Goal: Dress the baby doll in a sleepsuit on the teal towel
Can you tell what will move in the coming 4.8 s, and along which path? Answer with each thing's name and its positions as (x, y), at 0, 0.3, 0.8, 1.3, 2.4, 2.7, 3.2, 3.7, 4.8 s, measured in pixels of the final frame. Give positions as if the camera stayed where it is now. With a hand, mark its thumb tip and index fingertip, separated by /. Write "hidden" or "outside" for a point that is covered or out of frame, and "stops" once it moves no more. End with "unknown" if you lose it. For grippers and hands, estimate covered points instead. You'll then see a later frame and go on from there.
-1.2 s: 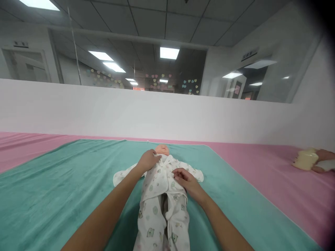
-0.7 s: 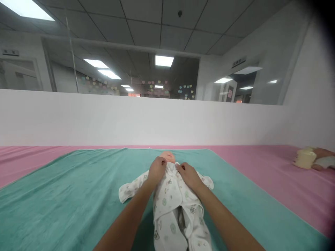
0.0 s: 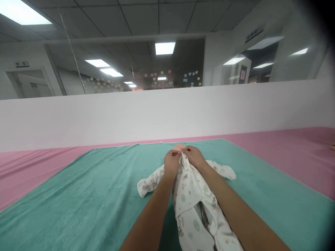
right hand: (185, 149)/(186, 154) (184, 154)/(185, 156) (186, 154)/(186, 154) (184, 155)/(184, 155) (188, 153)/(188, 151) (186, 153)/(186, 151) (187, 152)/(187, 151) (185, 156)/(184, 153) (183, 156)/(186, 157)

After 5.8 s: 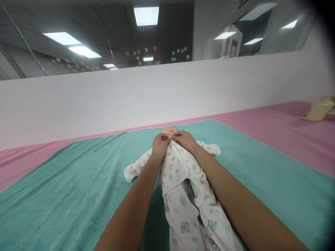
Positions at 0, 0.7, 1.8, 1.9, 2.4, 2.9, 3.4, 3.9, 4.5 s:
left hand: (171, 139)/(169, 138) (170, 137)/(170, 136) (176, 158)/(176, 158) (177, 158)/(176, 158) (179, 159)/(178, 161) (178, 157)/(177, 159) (179, 153)/(177, 156) (180, 152)/(178, 159) (182, 152)/(179, 162)
right hand: (173, 137)/(173, 139) (173, 138)/(177, 142) (180, 160)/(180, 155) (180, 162)/(180, 155) (184, 162)/(183, 160) (189, 154)/(188, 153) (188, 157)/(181, 153) (188, 157)/(181, 154) (184, 157)/(184, 156)

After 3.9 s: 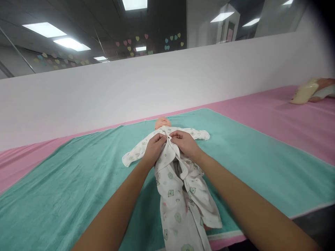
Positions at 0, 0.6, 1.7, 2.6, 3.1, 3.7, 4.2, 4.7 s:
baby doll in white patterned sleepsuit: (173, 159) (173, 159) (173, 159) (179, 160) (181, 161) (178, 166) (173, 154) (173, 154)
left hand: (167, 137)/(166, 143) (169, 137)/(167, 146) (168, 137)/(168, 139) (170, 244)/(191, 223) outside (143, 214)/(146, 207) (130, 153)/(129, 154) (117, 152)/(114, 153)
right hand: (174, 141)/(169, 138) (171, 141)/(172, 140) (170, 137)/(171, 142) (222, 237)/(227, 247) unknown

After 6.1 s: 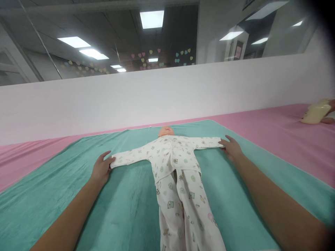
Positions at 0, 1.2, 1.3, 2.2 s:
left hand: (117, 158)/(113, 152) (162, 186)/(164, 187) (163, 186)/(164, 188) (175, 209)/(185, 194)
right hand: (219, 142)/(224, 134) (181, 177)/(182, 170) (182, 173)/(184, 172) (183, 163)/(189, 170)

